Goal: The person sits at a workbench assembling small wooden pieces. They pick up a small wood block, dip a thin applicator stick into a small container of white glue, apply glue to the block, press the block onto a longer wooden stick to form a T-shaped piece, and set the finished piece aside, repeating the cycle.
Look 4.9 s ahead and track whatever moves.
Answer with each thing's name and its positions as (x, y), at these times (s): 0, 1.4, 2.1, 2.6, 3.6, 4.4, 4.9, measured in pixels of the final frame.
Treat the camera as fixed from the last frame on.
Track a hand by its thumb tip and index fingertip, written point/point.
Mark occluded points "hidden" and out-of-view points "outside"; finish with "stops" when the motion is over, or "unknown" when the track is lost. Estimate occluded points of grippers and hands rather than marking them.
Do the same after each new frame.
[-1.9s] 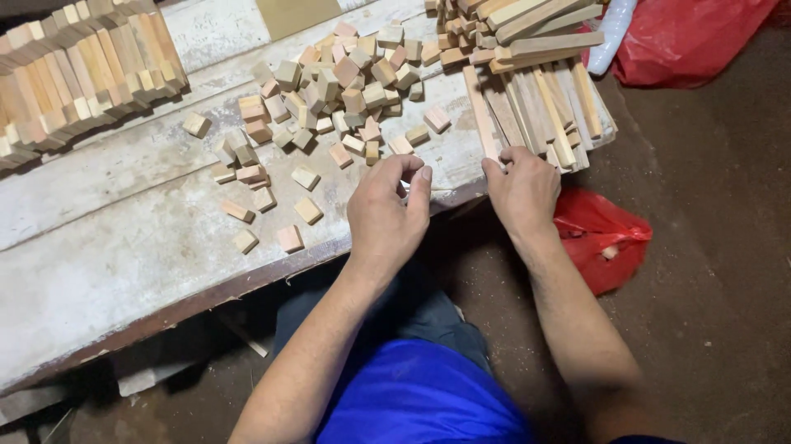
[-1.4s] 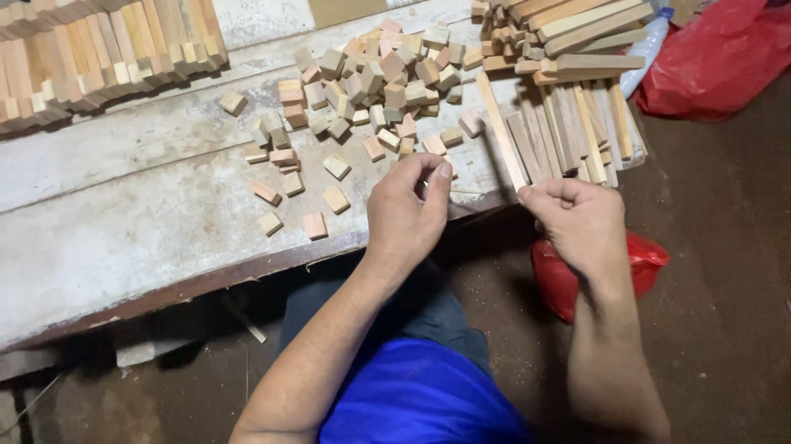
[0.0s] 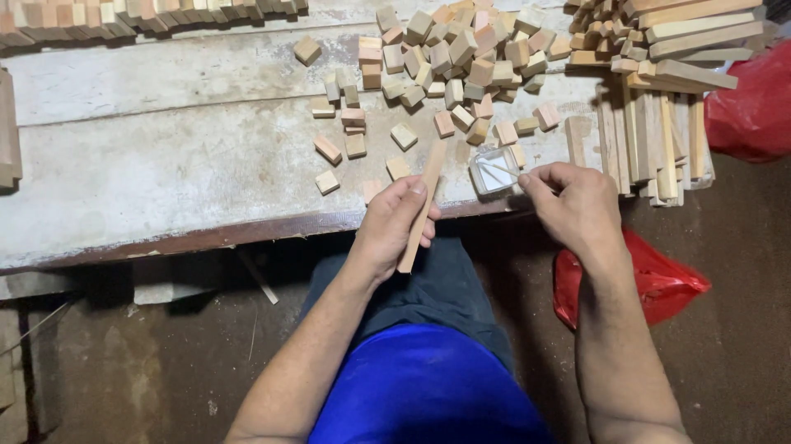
long pale wooden stick: (423, 206) (433, 222) (395, 180) (397, 182) (425, 222) (435, 230) (325, 213)
thin glue applicator stick: (514, 174) (497, 166) (437, 247) (436, 246) (482, 175) (513, 182) (513, 182)
left hand: (423, 187)/(434, 181) (432, 199)/(449, 191) (383, 156)/(408, 148) (384, 158)/(409, 150) (418, 200)/(442, 194) (434, 209)/(448, 207) (307, 186)/(328, 175)
right hand: (522, 179)/(523, 179) (523, 174)/(517, 174) (455, 253)/(453, 246) (453, 254)/(452, 243) (500, 184)/(504, 174) (521, 183)/(529, 160) (349, 158)/(350, 139)

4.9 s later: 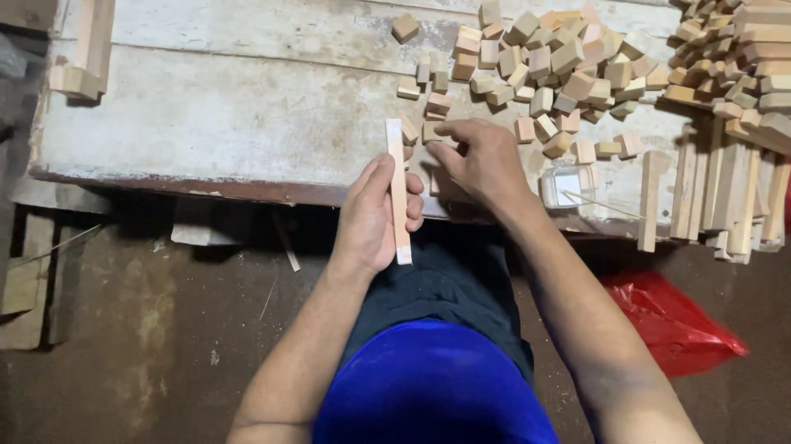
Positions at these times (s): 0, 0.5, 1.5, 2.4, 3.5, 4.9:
long pale wooden stick: (399, 191) (389, 182) (433, 172) (441, 187) (442, 192) (445, 250)
small pinkish wood block: (439, 102) (442, 100) (470, 153) (476, 170) (477, 176) (474, 177)
left hand: (391, 161)/(411, 155) (381, 150)/(396, 147) (457, 182)/(445, 134) (465, 196)/(456, 150) (464, 194)/(457, 159) (462, 180)/(483, 191)
right hand: (430, 143)/(435, 125) (442, 115)/(454, 84) (473, 165)/(478, 164) (464, 179)/(470, 190) (467, 177)/(470, 196) (475, 166)/(471, 180)

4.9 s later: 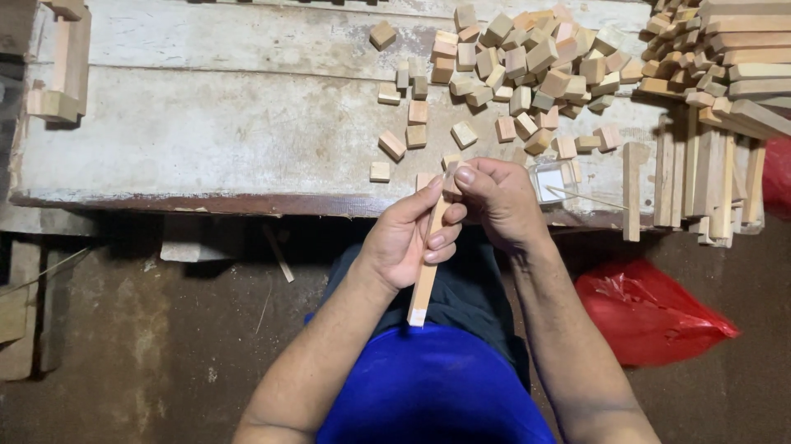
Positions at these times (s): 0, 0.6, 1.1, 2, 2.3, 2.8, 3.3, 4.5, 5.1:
long pale wooden stick: (430, 253) (424, 229) (421, 236) (427, 256) (431, 258) (428, 251) (431, 250) (429, 236) (430, 248)
small pinkish wood block: (454, 179) (426, 153) (435, 164) (447, 183) (448, 180) (437, 172) (437, 172) (373, 192) (392, 307)
left hand: (442, 182)/(464, 192) (418, 180)/(444, 178) (413, 176)/(444, 182) (434, 185)/(457, 193) (436, 184)/(457, 193) (427, 179)/(447, 190) (425, 179)/(453, 188) (365, 178)/(417, 167) (427, 259)/(442, 219)
right hand: (454, 168)/(452, 181) (459, 158)/(466, 191) (444, 164)/(440, 153) (444, 184)/(439, 185) (445, 181)/(440, 184) (435, 170)/(435, 183) (436, 169)/(437, 184) (442, 255)/(449, 252) (503, 151)/(520, 140)

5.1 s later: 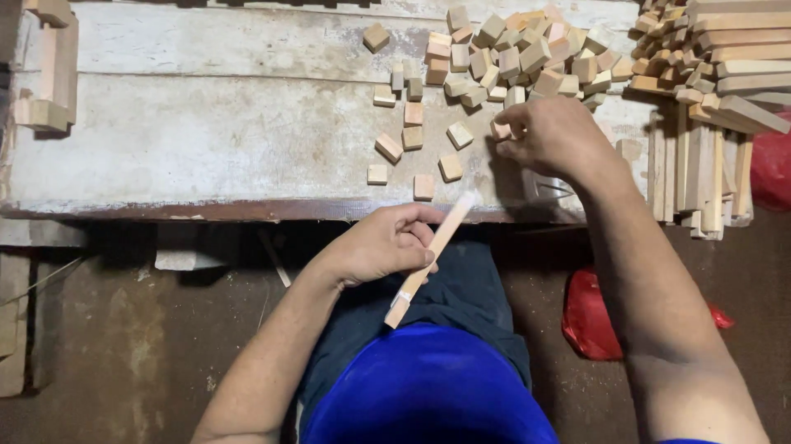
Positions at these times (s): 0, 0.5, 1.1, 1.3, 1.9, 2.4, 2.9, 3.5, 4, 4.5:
long pale wooden stick: (434, 252) (421, 231) (422, 242) (423, 239) (430, 243) (427, 272) (428, 272) (431, 272) (435, 272) (442, 266)
small pinkish wood block: (397, 312) (419, 299) (402, 316) (400, 319) (405, 322) (413, 340) (413, 339) (417, 343) (423, 342) (434, 340)
small pinkish wood block: (501, 128) (481, 150) (457, 199) (456, 203) (458, 208) (460, 215) (462, 214) (463, 216) (467, 214) (460, 196)
left hand: (431, 263)/(444, 222) (431, 218)/(432, 206) (443, 219)/(446, 187) (463, 222)/(457, 192) (461, 223)/(458, 208) (447, 212)/(466, 220) (449, 213)/(466, 222) (453, 214)/(467, 227) (456, 210)/(468, 225) (446, 201)/(466, 203)
right hand: (503, 153)/(519, 142) (492, 174)/(492, 131) (461, 214)/(466, 172) (462, 214)/(467, 178) (468, 207)/(461, 185) (467, 212)/(461, 196) (471, 213)/(462, 199) (472, 210)/(455, 200) (471, 208)/(455, 202) (455, 192)/(450, 204)

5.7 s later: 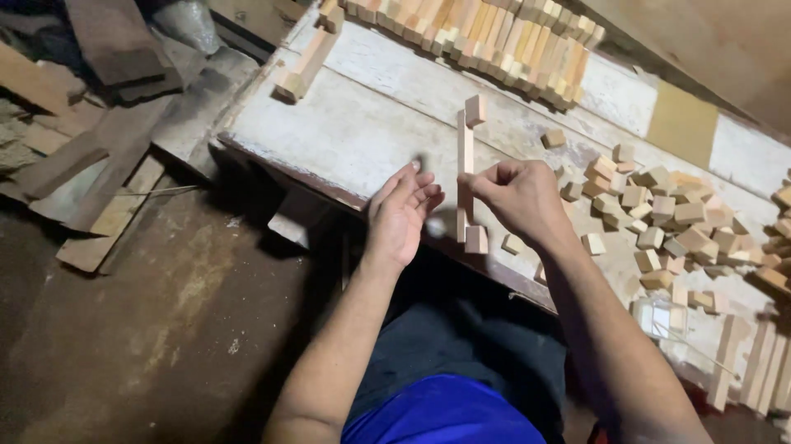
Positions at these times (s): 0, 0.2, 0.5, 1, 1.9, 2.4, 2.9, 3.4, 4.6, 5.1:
long pale wooden stick: (465, 175) (404, 111) (352, 73) (341, 61) (328, 72) stops
thin glue applicator stick: (693, 348) (693, 348) (693, 348) (693, 348) (693, 348) (693, 348) (693, 348) (693, 348) (686, 343) (676, 343)
small pinkish wood block: (476, 239) (409, 162) (351, 110) (332, 102) (305, 98) stops
small pinkish wood block: (476, 110) (415, 52) (362, 23) (349, 15) (349, 25) stops
long brownish wooden stick: (726, 363) (726, 363) (726, 363) (726, 363) (726, 363) (726, 363) (732, 353) (699, 334) (611, 330) (605, 344)
left hand: (412, 172)/(419, 165) (370, 171)/(366, 168) (345, 144)/(340, 142) (344, 137)/(338, 135) (348, 142)/(341, 138) (546, 215)/(541, 207) (681, 325)/(681, 316) (726, 348)/(713, 330) (632, 315)/(635, 301) (634, 323)/(640, 310)
right hand: (465, 183)/(474, 196) (409, 113)/(420, 127) (356, 72)/(361, 87) (344, 65)/(352, 81) (342, 82)/(350, 91) (576, 235)/(574, 226) (727, 375)/(740, 382) (704, 387)/(718, 380) (714, 370)/(702, 374) (703, 368)/(695, 368)

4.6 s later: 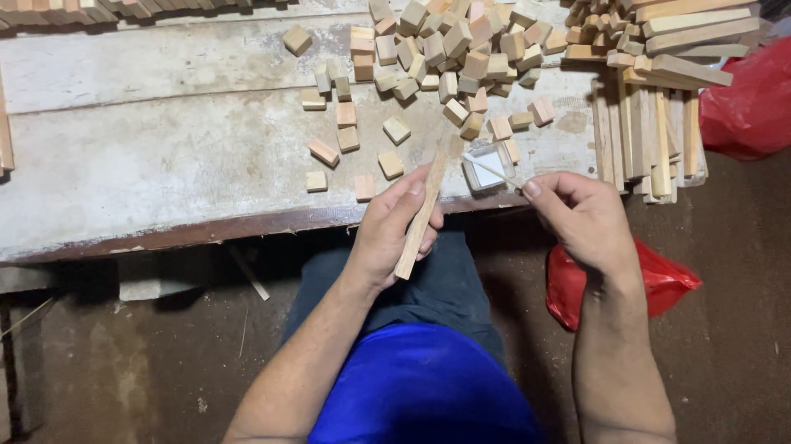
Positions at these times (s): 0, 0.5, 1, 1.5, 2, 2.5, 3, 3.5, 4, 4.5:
thin glue applicator stick: (499, 175) (485, 183) (478, 194) (430, 244) (431, 256) (512, 177) (519, 177) stops
long brownish wooden stick: (426, 207) (424, 226) (409, 211) (393, 193) (387, 193) (395, 205) (350, 203) (289, 196) (316, 175) (339, 187)
small orange-tan wood block: (346, 113) (346, 113) (346, 113) (346, 113) (346, 113) (346, 113) (346, 113) (348, 110) (386, 156) (390, 171)
left hand: (421, 187)/(434, 165) (422, 194)/(439, 172) (407, 182)/(424, 161) (389, 162)/(406, 142) (383, 162)/(401, 142) (394, 171)/(409, 163) (349, 172)/(358, 159) (286, 167)/(300, 151) (343, 170)/(342, 139) (363, 183)/(363, 150)
right hand: (528, 187)/(523, 197) (514, 193)/(510, 196) (508, 202)/(503, 204) (463, 252)/(463, 246) (455, 262)/(457, 251) (531, 189)/(535, 187) (405, 161)/(404, 147) (333, 117)/(359, 123) (385, 158)/(380, 136) (392, 182)/(395, 151)

